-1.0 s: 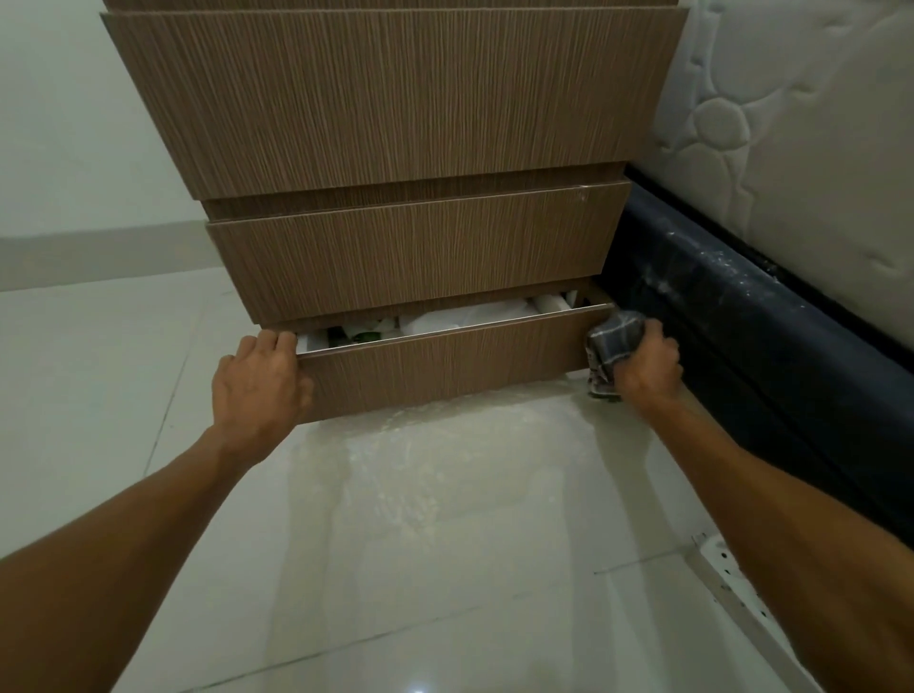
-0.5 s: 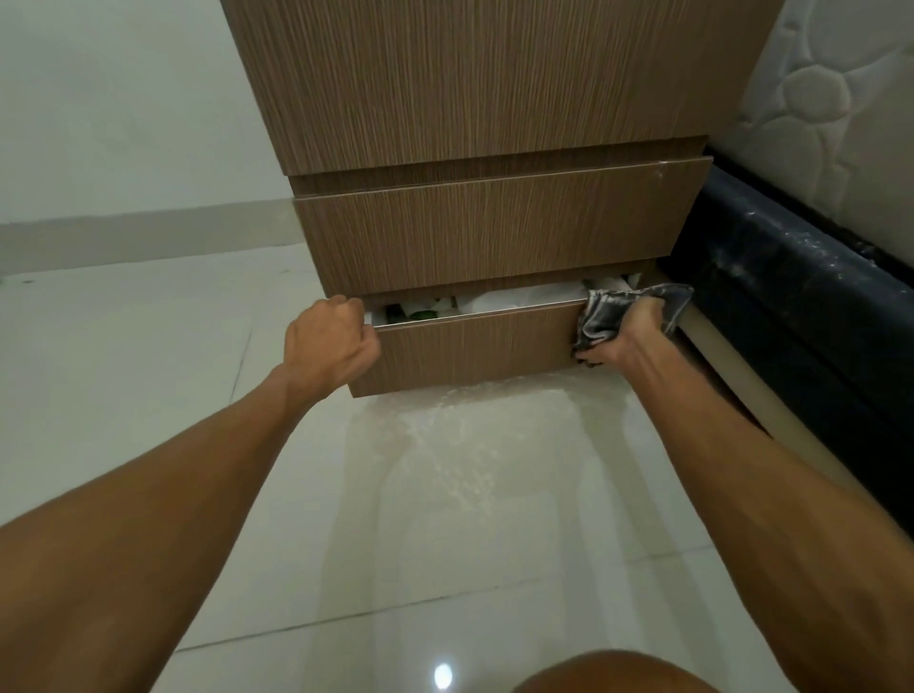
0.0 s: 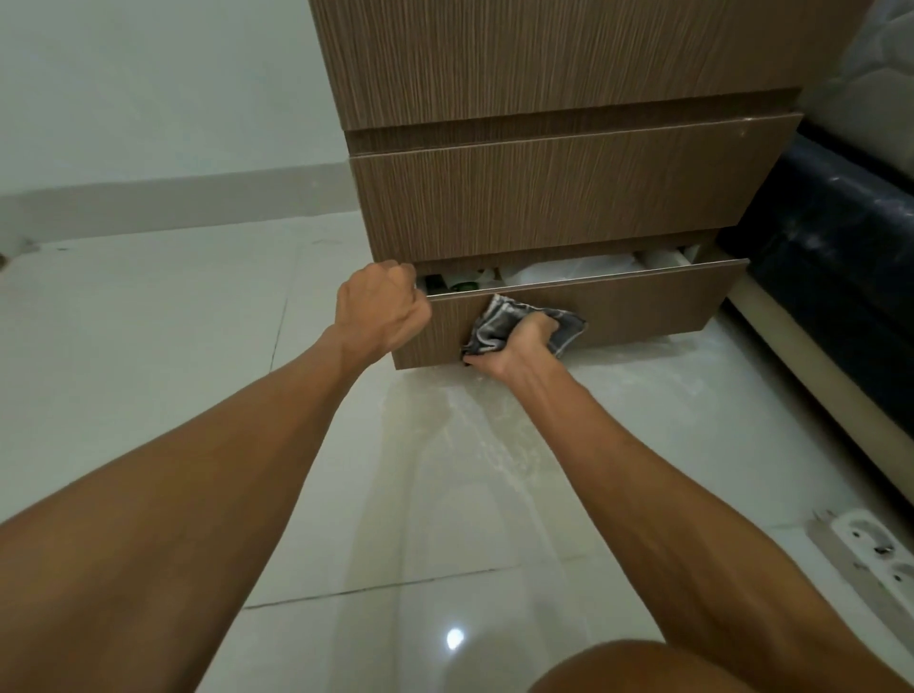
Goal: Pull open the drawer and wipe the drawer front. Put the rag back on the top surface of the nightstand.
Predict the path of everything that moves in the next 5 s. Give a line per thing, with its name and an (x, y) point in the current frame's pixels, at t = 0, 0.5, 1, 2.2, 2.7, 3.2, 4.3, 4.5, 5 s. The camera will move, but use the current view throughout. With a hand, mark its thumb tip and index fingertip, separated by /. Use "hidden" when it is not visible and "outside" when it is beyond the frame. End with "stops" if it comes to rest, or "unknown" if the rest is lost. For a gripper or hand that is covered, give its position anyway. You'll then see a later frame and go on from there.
gray plaid rag: (520, 326) (432, 356) (494, 348) (711, 345) (649, 320) (505, 327) outside hidden hidden
wooden drawer with small items inside: (568, 310) (561, 316) (553, 315) (550, 294) (558, 292) (558, 292) (558, 292) (558, 292) hidden
left hand: (409, 287)/(402, 296) (427, 296)/(405, 292) (418, 298)/(396, 294) (424, 281)/(373, 268) (424, 279)/(392, 266) (417, 283)/(399, 272) outside unknown
right hand: (538, 310)/(499, 308) (438, 343)/(398, 328) (488, 353)/(477, 339) (796, 316)/(704, 320) (658, 313)/(652, 300) (515, 316)/(498, 307) unknown

